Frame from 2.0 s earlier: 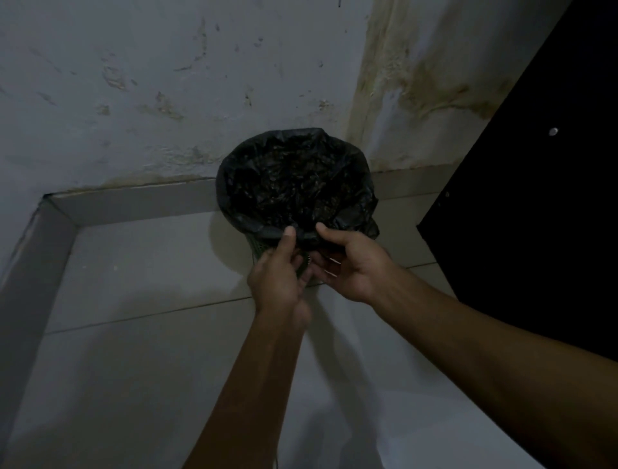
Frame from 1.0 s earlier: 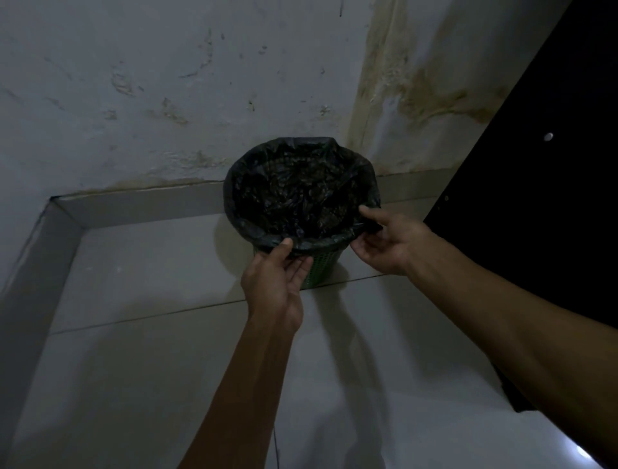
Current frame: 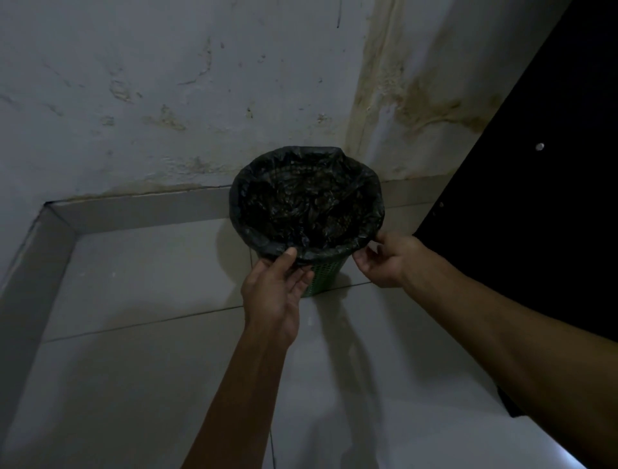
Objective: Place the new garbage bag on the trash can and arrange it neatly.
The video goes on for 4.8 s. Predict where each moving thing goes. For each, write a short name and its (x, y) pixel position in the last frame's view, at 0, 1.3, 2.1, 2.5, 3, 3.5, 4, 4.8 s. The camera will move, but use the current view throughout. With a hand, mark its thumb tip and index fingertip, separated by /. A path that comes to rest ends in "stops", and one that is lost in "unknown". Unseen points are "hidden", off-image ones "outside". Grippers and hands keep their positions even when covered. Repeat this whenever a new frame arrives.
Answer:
left hand: (296, 251)/(292, 244) (276, 244)/(276, 243) (248, 225)/(251, 220) (254, 234)/(257, 237) (248, 212)/(260, 224) (241, 218)/(255, 220) (270, 243)/(283, 251) (278, 236)/(277, 232)
right hand: (364, 234)/(363, 239) (350, 226)/(353, 234) (330, 237)/(330, 233) (335, 237)/(333, 231) (325, 240)/(326, 233) (323, 232)/(327, 228) (321, 232)/(324, 235) (352, 211)/(345, 241)

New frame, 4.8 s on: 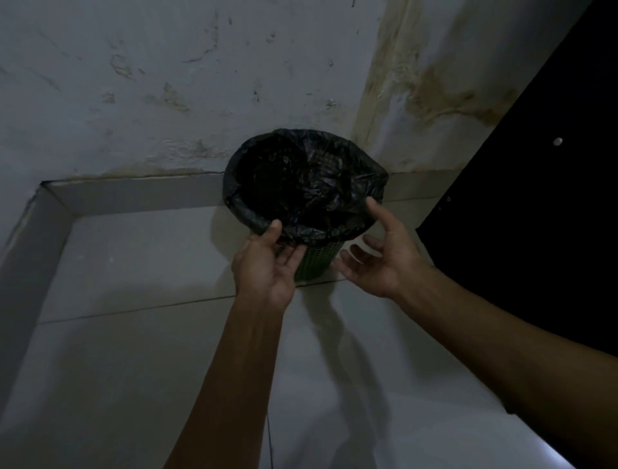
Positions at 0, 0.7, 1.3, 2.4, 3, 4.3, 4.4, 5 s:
green mesh trash can: (302, 215) (308, 213) (300, 215) (302, 218) (297, 217) (295, 205) (293, 205) (296, 215)
left hand: (284, 225)/(282, 221) (263, 213)/(267, 220) (283, 227)/(285, 228) (247, 212)/(255, 210) (303, 234)/(295, 240) (300, 236)/(298, 242) (299, 237)/(297, 243) (293, 235)/(292, 235)
right hand: (361, 201)/(351, 233) (349, 214)/(347, 216) (330, 222)/(329, 230) (347, 221)/(345, 226) (367, 194)/(358, 228) (294, 236)/(293, 225) (296, 238)/(304, 236) (346, 158)/(343, 150)

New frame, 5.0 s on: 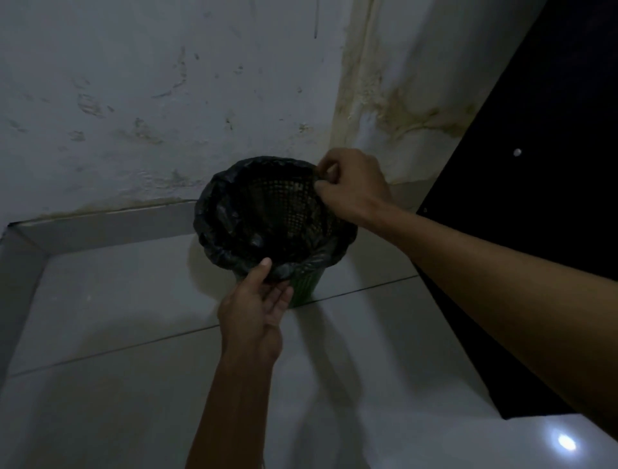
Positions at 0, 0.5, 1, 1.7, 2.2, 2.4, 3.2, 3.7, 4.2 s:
black garbage bag: (274, 218) (266, 219) (264, 214) (267, 213) (268, 214) (269, 214) (270, 207) (263, 210) (267, 212)
left hand: (273, 261)/(272, 260) (227, 260)/(225, 259) (193, 247)/(207, 261) (262, 256)/(263, 255) (282, 255)/(269, 251) (290, 282)/(276, 258) (267, 251)/(272, 255) (244, 251)/(242, 252) (201, 230)/(213, 235)
right hand: (320, 181)/(317, 172) (324, 228)/(327, 248) (311, 240)/(310, 244) (308, 238)/(305, 243) (312, 236)/(309, 241) (317, 236)/(312, 241) (310, 237)/(316, 244) (342, 215)/(332, 235) (320, 232)/(318, 238)

